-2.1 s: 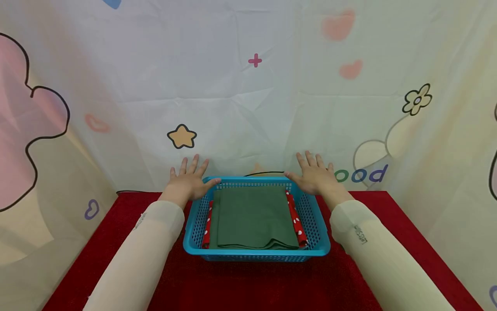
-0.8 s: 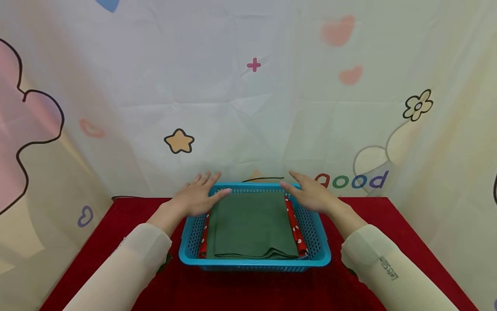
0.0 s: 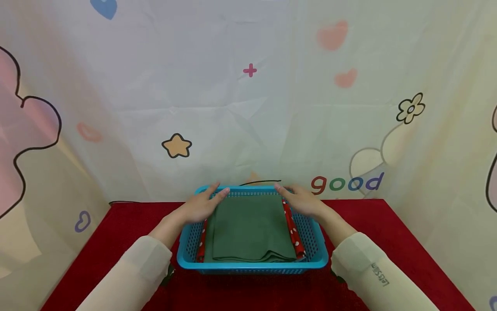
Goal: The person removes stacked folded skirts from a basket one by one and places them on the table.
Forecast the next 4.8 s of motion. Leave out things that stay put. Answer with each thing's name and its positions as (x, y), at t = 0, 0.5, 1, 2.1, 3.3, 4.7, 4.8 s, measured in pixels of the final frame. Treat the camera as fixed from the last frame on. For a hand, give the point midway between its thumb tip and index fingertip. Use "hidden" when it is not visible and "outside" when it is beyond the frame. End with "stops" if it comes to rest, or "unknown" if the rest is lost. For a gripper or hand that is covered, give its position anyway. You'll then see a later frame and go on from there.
left hand: (229, 185) (226, 191) (225, 197) (233, 207) (234, 212) (229, 204) (229, 204)
right hand: (279, 186) (277, 196) (277, 199) (270, 202) (269, 212) (267, 204) (267, 203)

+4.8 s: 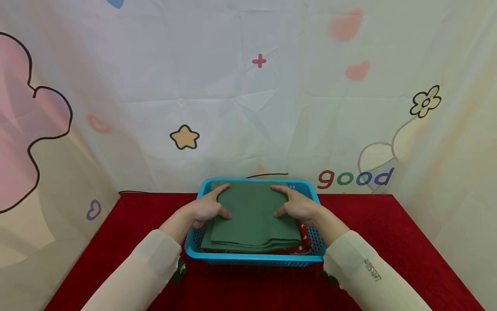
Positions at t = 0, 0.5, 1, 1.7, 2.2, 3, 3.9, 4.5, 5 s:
folded green skirt: (252, 216) (246, 211) (240, 208) (226, 205) (215, 205) (199, 207) (182, 209) (168, 212) (157, 213)
left hand: (235, 197) (229, 193) (223, 190) (211, 188) (201, 188) (187, 189) (173, 192) (162, 195) (154, 196)
right hand: (274, 197) (268, 193) (263, 189) (252, 187) (243, 187) (229, 187) (214, 190) (203, 193) (192, 195)

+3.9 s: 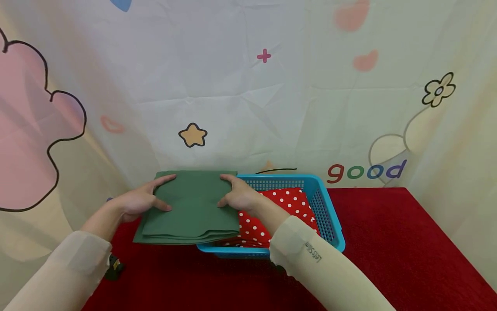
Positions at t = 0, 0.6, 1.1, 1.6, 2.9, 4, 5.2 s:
folded green skirt: (192, 206) (180, 207) (170, 208) (163, 208) (149, 224) (159, 227) (162, 227)
left hand: (183, 189) (173, 192) (165, 193) (158, 195) (160, 210) (160, 216) (160, 215)
right hand: (223, 187) (212, 189) (202, 192) (194, 193) (179, 207) (183, 218) (190, 222)

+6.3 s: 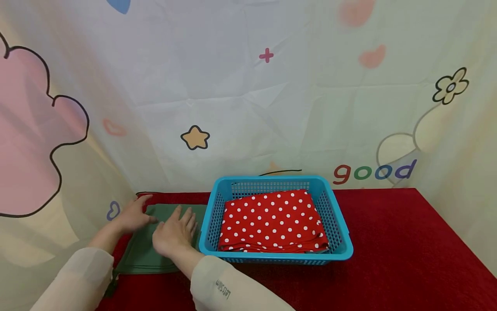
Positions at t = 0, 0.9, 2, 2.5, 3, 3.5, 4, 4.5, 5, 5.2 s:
left hand: (164, 203) (177, 186) (220, 184) (231, 184) (238, 186) (241, 189) (243, 195) stops
right hand: (178, 210) (183, 184) (237, 166) (255, 167) (268, 168) (286, 173) (299, 180) (299, 188) (299, 194) (300, 194)

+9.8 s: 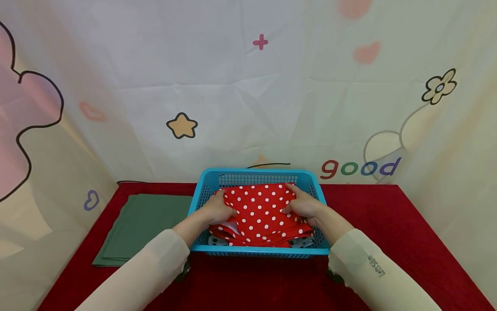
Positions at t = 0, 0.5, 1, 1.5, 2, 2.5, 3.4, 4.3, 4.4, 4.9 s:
folded red skirt with white polka dots: (261, 213) (260, 214) (260, 214) (260, 213) (262, 208) (261, 204) (255, 203) (231, 219) (226, 221) (206, 233)
left hand: (235, 200) (234, 196) (237, 198) (235, 198) (234, 191) (233, 188) (227, 188) (200, 199) (196, 201) (177, 211)
right hand: (283, 194) (283, 194) (283, 195) (283, 193) (287, 188) (289, 184) (286, 180) (269, 190) (266, 193) (250, 203)

